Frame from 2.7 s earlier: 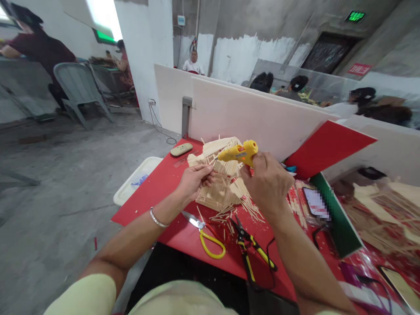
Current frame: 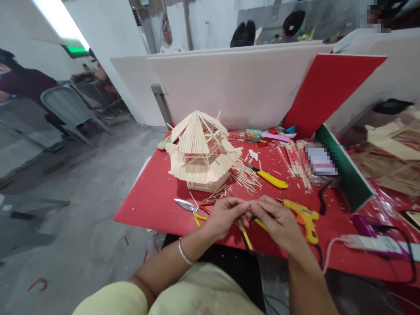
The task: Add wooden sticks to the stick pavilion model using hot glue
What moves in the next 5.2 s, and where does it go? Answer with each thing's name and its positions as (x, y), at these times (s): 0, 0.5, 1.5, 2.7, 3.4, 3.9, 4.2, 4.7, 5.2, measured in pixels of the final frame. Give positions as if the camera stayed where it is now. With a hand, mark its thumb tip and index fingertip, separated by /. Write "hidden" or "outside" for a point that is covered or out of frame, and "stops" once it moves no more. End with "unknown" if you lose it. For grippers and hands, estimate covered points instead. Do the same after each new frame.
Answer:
yellow hot glue gun: (303, 215) (303, 215) (303, 215) (292, 169) (254, 153) (252, 155) (248, 154) (283, 179) (280, 199)
thin wooden stick: (250, 209) (250, 218) (234, 213) (172, 166) (174, 153) (175, 149) (175, 150) (181, 185) (207, 197)
left hand: (249, 205)/(251, 209) (251, 223)/(251, 223) (239, 219)/(236, 222) (171, 169)/(172, 170) (174, 149)/(175, 155) (175, 148)/(175, 153) (175, 148)/(176, 151) (180, 187)/(180, 190) (207, 200)/(207, 203)
right hand: (255, 208)/(249, 214) (251, 220)/(243, 213) (238, 215)/(234, 214) (281, 192)/(288, 190) (246, 174)/(255, 165) (246, 175)/(256, 167) (243, 174)/(251, 169) (279, 195)/(284, 190) (283, 205)/(291, 199)

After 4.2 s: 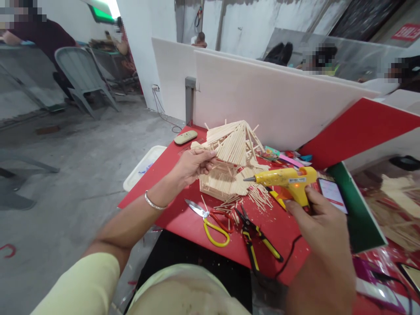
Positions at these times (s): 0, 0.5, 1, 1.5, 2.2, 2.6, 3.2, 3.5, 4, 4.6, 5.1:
yellow hot glue gun: (291, 179) (309, 209) (294, 225) stops
black and yellow snips: (251, 234) (251, 234) (251, 234) (259, 226) (272, 225) stops
thin wooden stick: (216, 155) (215, 193) (227, 208) (222, 210) (223, 211) (232, 219) hidden hidden hidden hidden hidden
left hand: (218, 153)/(215, 156) (215, 195)/(212, 197) (228, 211)/(224, 213) (222, 211)/(222, 213) (222, 212)/(222, 214) (231, 220)/(231, 223) (224, 214)/(228, 211) (223, 214)/(226, 210) (226, 220)/(231, 218) (217, 211)/(220, 212) (223, 212)/(225, 212)
right hand: (286, 199)/(290, 195) (305, 225)/(307, 220) (298, 233)/(306, 228) (253, 225)/(255, 217) (240, 221)/(236, 220) (238, 217)/(234, 217) (243, 206)/(241, 205) (246, 204)/(244, 203) (248, 228)/(246, 228) (236, 213)/(234, 211) (238, 209)/(236, 208)

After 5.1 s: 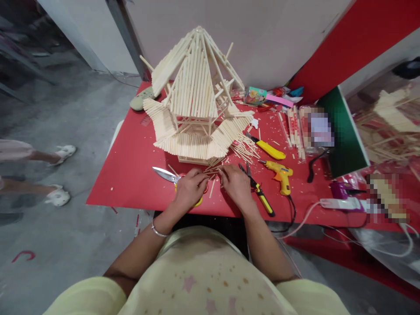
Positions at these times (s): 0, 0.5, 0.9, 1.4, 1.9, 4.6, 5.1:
black and yellow snips: (255, 186) (255, 186) (255, 186) (252, 190) (274, 200) (268, 199) (255, 192)
left hand: (207, 179)/(209, 178) (213, 177)/(214, 178) (209, 177)/(212, 174) (208, 175)/(214, 172) (219, 177)/(217, 182) (262, 146)/(262, 148) (265, 145)/(268, 145)
right hand: (222, 171)/(221, 170) (231, 177)/(228, 172) (242, 197)/(253, 183) (249, 208)/(262, 185) (289, 214)/(249, 200) (275, 216)/(271, 195) (265, 206)/(274, 186)

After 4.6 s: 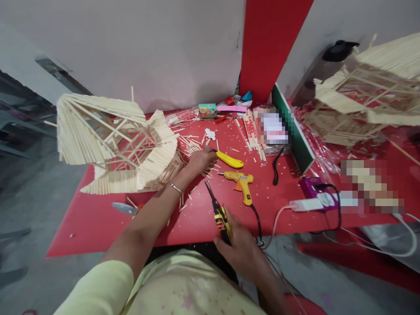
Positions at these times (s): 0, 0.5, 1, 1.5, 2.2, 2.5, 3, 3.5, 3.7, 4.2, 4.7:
scissors with yellow and red handles: (133, 211) (133, 211) (133, 211) (136, 218) (131, 226) (130, 228) (126, 232) (129, 227) (129, 225) (123, 227) (122, 227)
black and yellow snips: (220, 216) (215, 208) (216, 200) stops
short wooden stick: hidden (205, 146) (134, 228) (96, 222) (93, 221) (95, 220) (98, 222) (97, 221) (94, 216) (99, 222) (103, 222)
left hand: (214, 160)/(217, 160) (203, 161)/(209, 159) (132, 219)/(135, 216) (91, 227)/(97, 218) (97, 222)/(99, 219) (100, 222)/(102, 220) (102, 224)/(104, 221) (98, 222)/(101, 219) (90, 222)/(98, 214) (94, 219)/(98, 219) (104, 219)/(100, 222)
right hand: (219, 237)/(220, 212) (218, 225)/(226, 201) (147, 238)/(145, 227) (133, 221)/(135, 204) (116, 239)/(125, 217) (114, 243)/(126, 220) (112, 246)/(123, 225) (118, 239)/(127, 221) (118, 238)/(129, 217) stops

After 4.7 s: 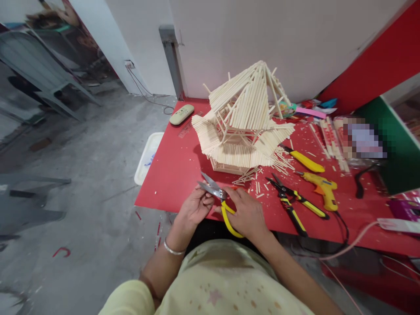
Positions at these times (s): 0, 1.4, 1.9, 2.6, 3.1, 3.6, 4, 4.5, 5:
yellow hot glue gun: (322, 186) (322, 186) (322, 186) (322, 186) (326, 186) (372, 166) (334, 101) (284, 89) (279, 91)
scissors with yellow and red handles: (222, 198) (224, 200) (229, 192) stops
short wooden stick: (207, 188) (207, 190) (217, 186) (280, 189) (333, 209) (295, 172) (231, 134) (228, 120) (229, 118)
left hand: (208, 186)/(203, 188) (211, 189)/(206, 195) (217, 183)/(216, 190) (281, 191)/(275, 199) (343, 206)/(328, 209) (299, 171)/(292, 177) (233, 135)/(229, 140) (230, 124)/(227, 130) (231, 123)/(229, 129)
right hand: (220, 205)/(225, 188) (222, 207)/(225, 191) (235, 199)/(235, 185) (286, 192)/(275, 192) (337, 201)/(343, 194) (373, 191)/(380, 195) (343, 135)/(351, 129) (294, 108)/(319, 76) (293, 106)/(313, 75)

